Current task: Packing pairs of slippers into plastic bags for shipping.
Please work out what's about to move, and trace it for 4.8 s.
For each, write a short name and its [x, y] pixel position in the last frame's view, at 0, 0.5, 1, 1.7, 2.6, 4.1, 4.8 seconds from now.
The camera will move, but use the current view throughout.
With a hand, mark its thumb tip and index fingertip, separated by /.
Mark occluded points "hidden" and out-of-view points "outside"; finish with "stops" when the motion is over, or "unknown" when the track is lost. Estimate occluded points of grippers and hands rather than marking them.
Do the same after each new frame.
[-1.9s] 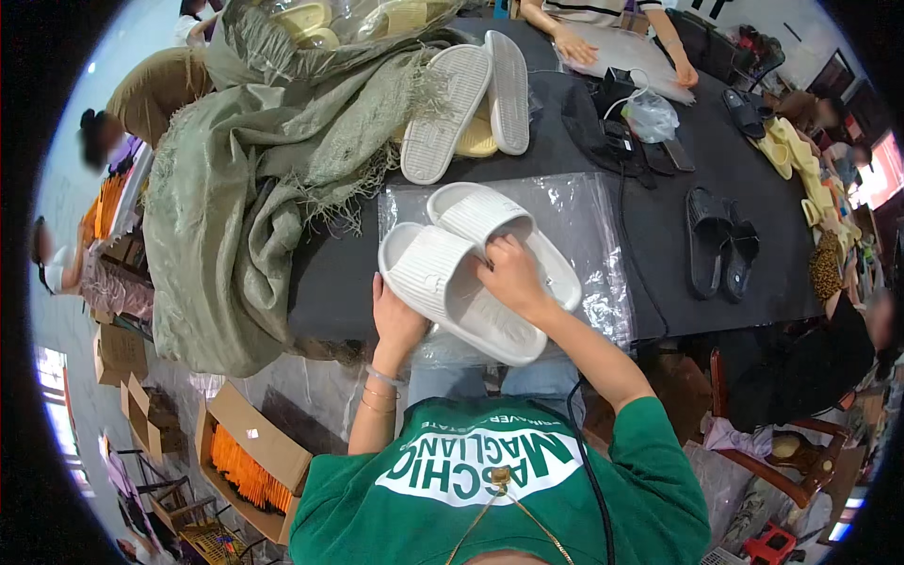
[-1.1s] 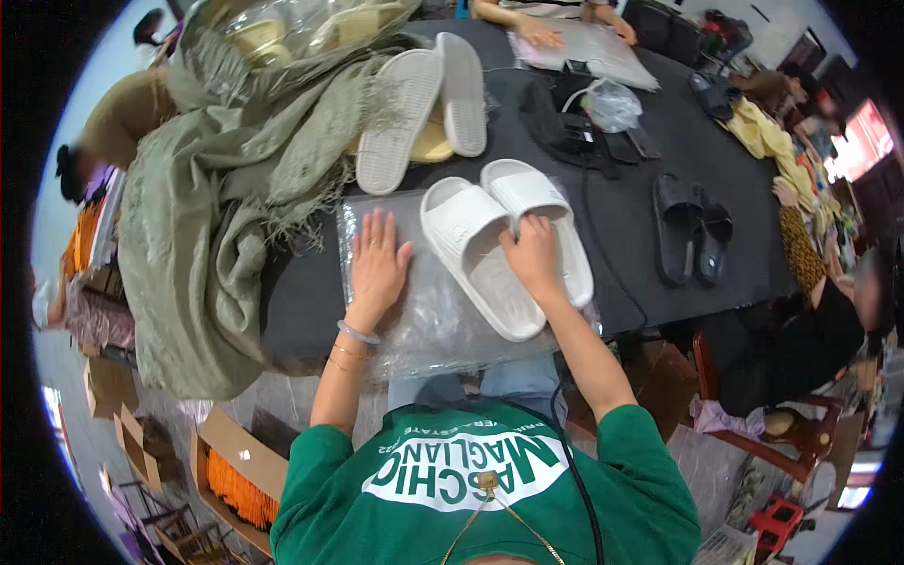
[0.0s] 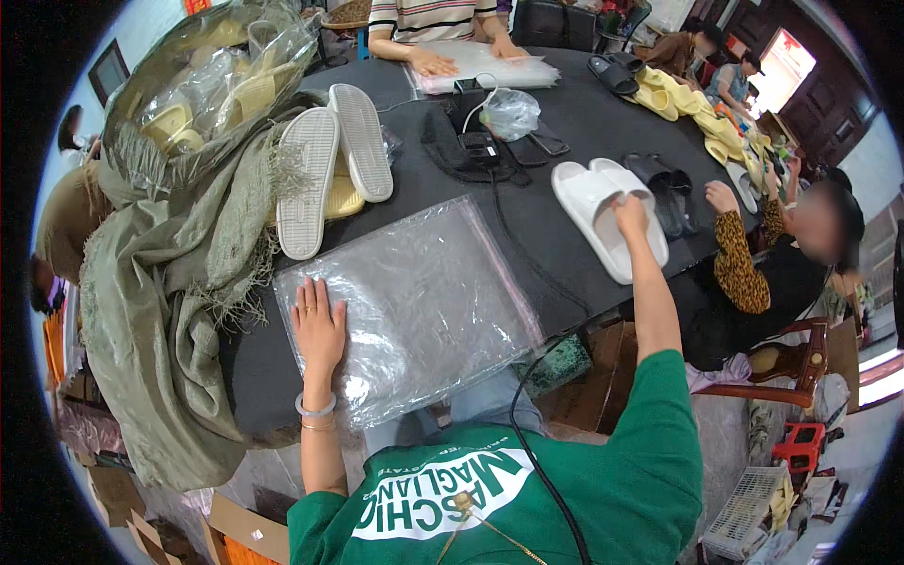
pair of white slippers: [331, 162] [331, 162] [331, 162] [315, 143] [482, 121] [658, 171] [658, 171]
frayed green woven sack: [169, 311] [169, 311] [169, 311] [169, 311] [169, 311] [169, 311] [149, 324]
left hand: [339, 304]/[318, 282] [348, 300]/[324, 278] [342, 277]/[312, 257] [271, 187]/[263, 177] [418, 331]/[389, 269] [415, 310]/[399, 281] [101, 221]/[113, 219]
right hand: [611, 201]/[622, 203] [546, 183]/[554, 160] [423, 262]/[417, 258] [422, 262]/[416, 260] [489, 238]/[544, 199] [600, 200]/[603, 183] [452, 313]/[437, 291]

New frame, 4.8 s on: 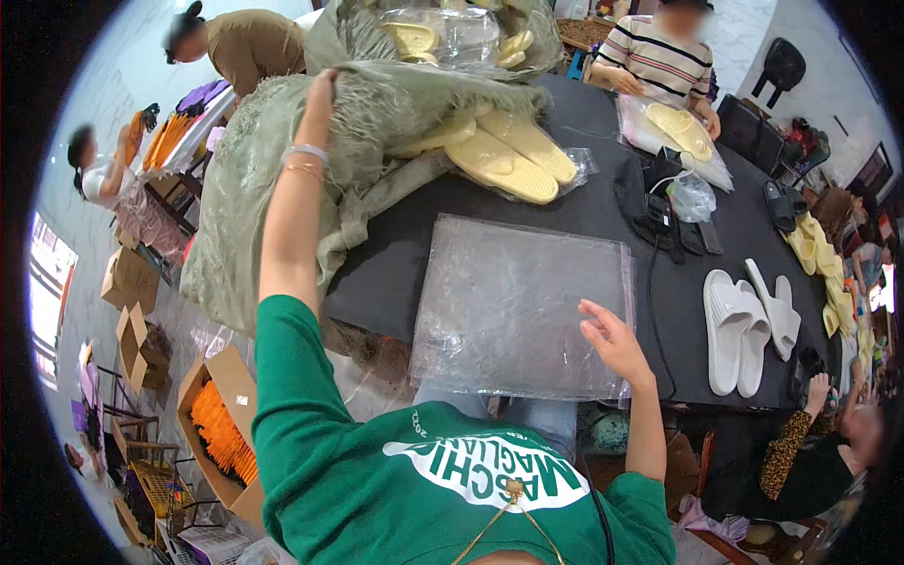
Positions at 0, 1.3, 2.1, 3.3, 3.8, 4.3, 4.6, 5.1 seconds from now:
frayed green woven sack: [325, 169] [347, 173] [353, 190] [346, 186] [344, 200] stops
bagged pair of yellow slippers: [508, 155] [597, 135] [578, 206] [578, 206] [574, 204] [564, 230] [538, 301] [544, 285]
bagged pair of yellow slippers: [441, 134] [601, 101] [587, 156] stops
left hand: [333, 70]/[344, 76] [565, 80]/[553, 86] [548, 182]/[539, 167] [458, 214]/[460, 194] [486, 272]/[492, 248] [482, 325]/[487, 306] [482, 323]/[488, 301] [414, 199]/[406, 179]
right hand: [586, 327]/[585, 304] [590, 301]/[585, 295] [586, 298]/[581, 292] [586, 310]/[584, 298] [596, 231]/[605, 226] [639, 310]/[625, 272] [603, 357]/[586, 329] [569, 357]/[554, 329]

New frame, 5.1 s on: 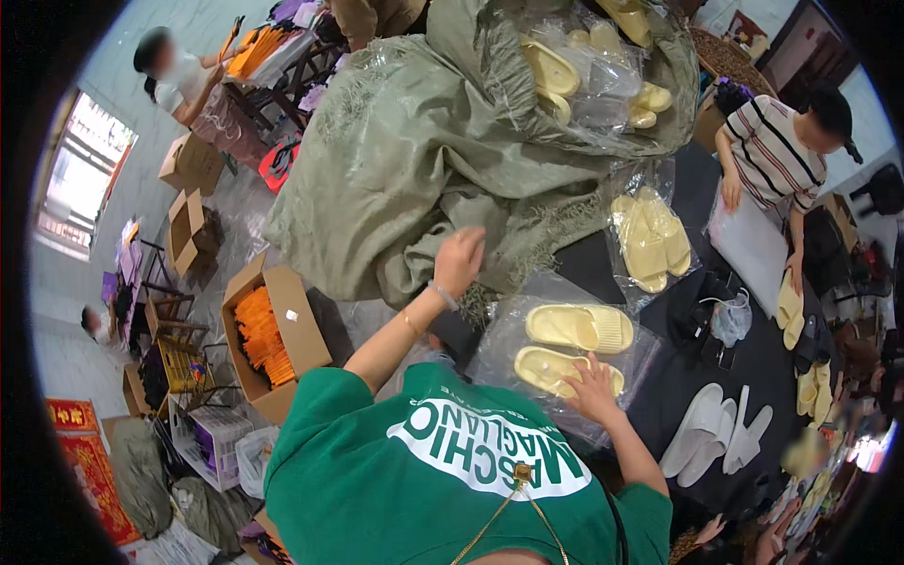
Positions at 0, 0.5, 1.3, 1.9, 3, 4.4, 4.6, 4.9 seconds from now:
frayed green woven sack: [403, 184] [432, 167] [417, 167] [408, 166] [405, 177] [389, 171] [419, 178] [404, 163]
left hand: [486, 253]/[483, 232] [475, 187]/[474, 185] [334, 96]/[325, 88] [452, 111]/[455, 115] [460, 108]/[451, 95] [418, 145]/[442, 147] [344, 100]/[365, 108] [409, 206]/[427, 241]
right hand: [569, 403]/[566, 380] [553, 322]/[556, 310] [502, 99]/[508, 88] [502, 176]/[518, 147] [550, 144]/[549, 126] [498, 131]/[488, 129] [519, 142]/[505, 137] [510, 154]/[497, 149]

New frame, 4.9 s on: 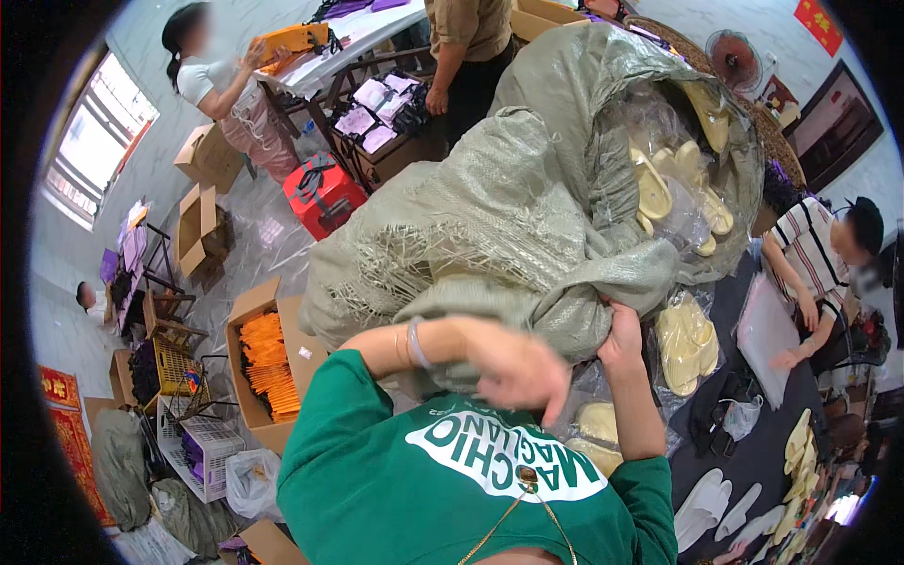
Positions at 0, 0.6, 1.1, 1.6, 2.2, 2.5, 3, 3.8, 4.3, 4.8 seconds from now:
frayed green woven sack: [473, 247] [482, 262] [473, 264] [483, 265] [487, 261] [488, 269] [490, 270] [506, 257] [514, 183] [606, 245]
left hand: [543, 383]/[545, 407] [372, 408]/[373, 402] [420, 278]/[425, 285] [448, 221]/[451, 208] [389, 149]/[397, 159] [462, 190]/[450, 155] [503, 191]/[514, 180] [287, 196]/[297, 194] outside outside
right hand: [606, 285]/[591, 273] [615, 271]/[603, 259] [601, 265]/[596, 255] [600, 265]/[594, 256] [602, 270]/[598, 260] [589, 275]/[573, 266] [560, 234]/[552, 213] [623, 243]/[620, 208] unknown

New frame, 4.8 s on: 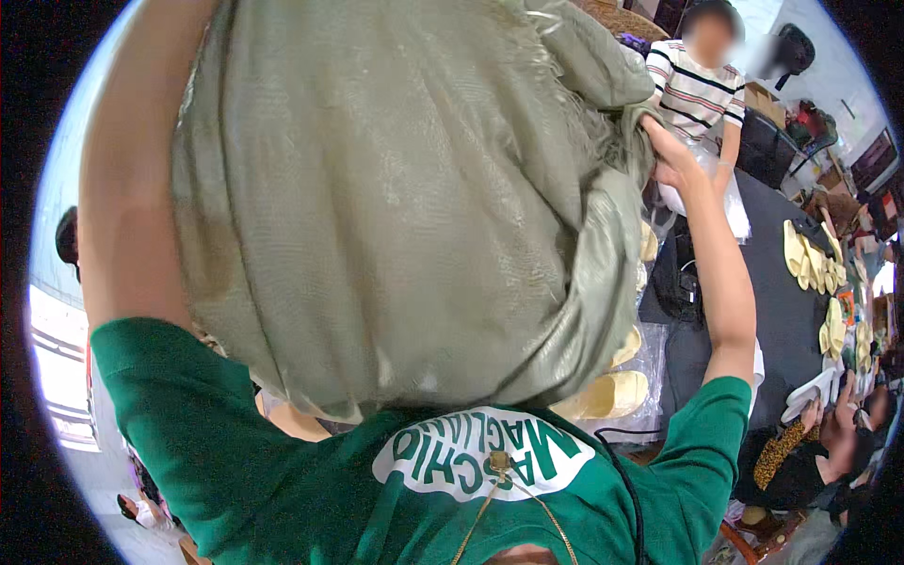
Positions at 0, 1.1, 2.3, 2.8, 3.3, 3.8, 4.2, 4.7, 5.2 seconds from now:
frayed green woven sack: [403, 212] [426, 241] [389, 282] [396, 291] [357, 295] [374, 302] [357, 319] [324, 325] [313, 304]
bagged pair of yellow slippers: hidden hidden [477, 234] [533, 252] [530, 252] [569, 278] stops
left hand: [169, 4]/[186, 7] [332, 92]/[342, 49] [346, 208]/[330, 183] [444, 354]/[467, 298] [412, 393]/[423, 334] [388, 304]/[386, 262] [385, 297]/[387, 277] [371, 372]/[360, 382] [334, 375]/[326, 366]
right hand: [630, 116]/[615, 120] [470, 202]/[467, 162] [555, 237]/[567, 220] [635, 234]/[626, 238] [620, 239]/[629, 254] [471, 302]/[469, 278] [474, 309]/[475, 311] [424, 340]/[421, 278] [426, 281]/[438, 248]

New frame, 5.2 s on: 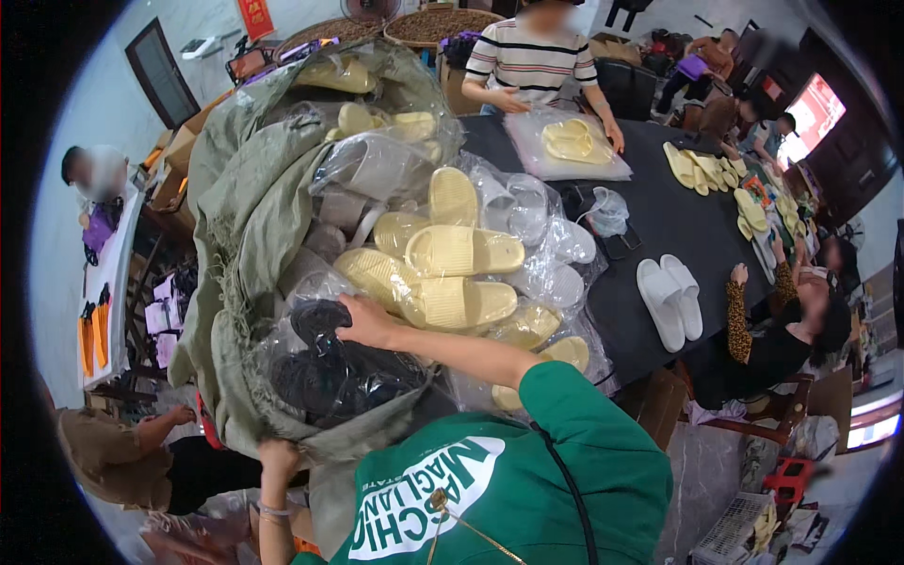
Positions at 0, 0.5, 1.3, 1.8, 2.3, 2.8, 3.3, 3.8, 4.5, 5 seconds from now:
frayed green woven sack: [254, 395] [260, 359] [252, 388] stops
bagged pair of black slippers: [339, 367] [358, 246] [340, 286] [332, 220] [326, 268] [329, 260] [330, 279] stops
bagged pair of yellow slippers: [463, 277] [463, 277] [463, 277] [463, 277] [484, 265] [489, 263] [489, 263] [453, 240] [474, 256] [474, 256]
bagged pair of yellow slippers: [374, 277] [374, 277] [374, 277] [374, 277] [374, 277] [374, 277] [425, 318] [402, 333] stops
bagged pair of white slippers: [561, 263] [561, 263] [561, 263] [572, 251] [528, 181] [524, 183] [523, 195] stops
left hand: [301, 454]/[290, 449] [247, 375]/[236, 363] [393, 369]/[378, 340] [343, 289]/[339, 248] [389, 301]/[353, 275] [394, 298]/[358, 271] [440, 341]/[394, 337] [449, 346]/[430, 312] [230, 530]/outside [344, 509]/[339, 510]
right hand: [340, 333]/[339, 298] [362, 207]/[369, 177] [361, 264]/[352, 233] [540, 268]/[584, 248] [520, 215]/[536, 187] [535, 201]/[545, 182] [504, 314]/[530, 270] [447, 295]/[468, 252] [541, 367]/[507, 337] [550, 377]/[514, 363]

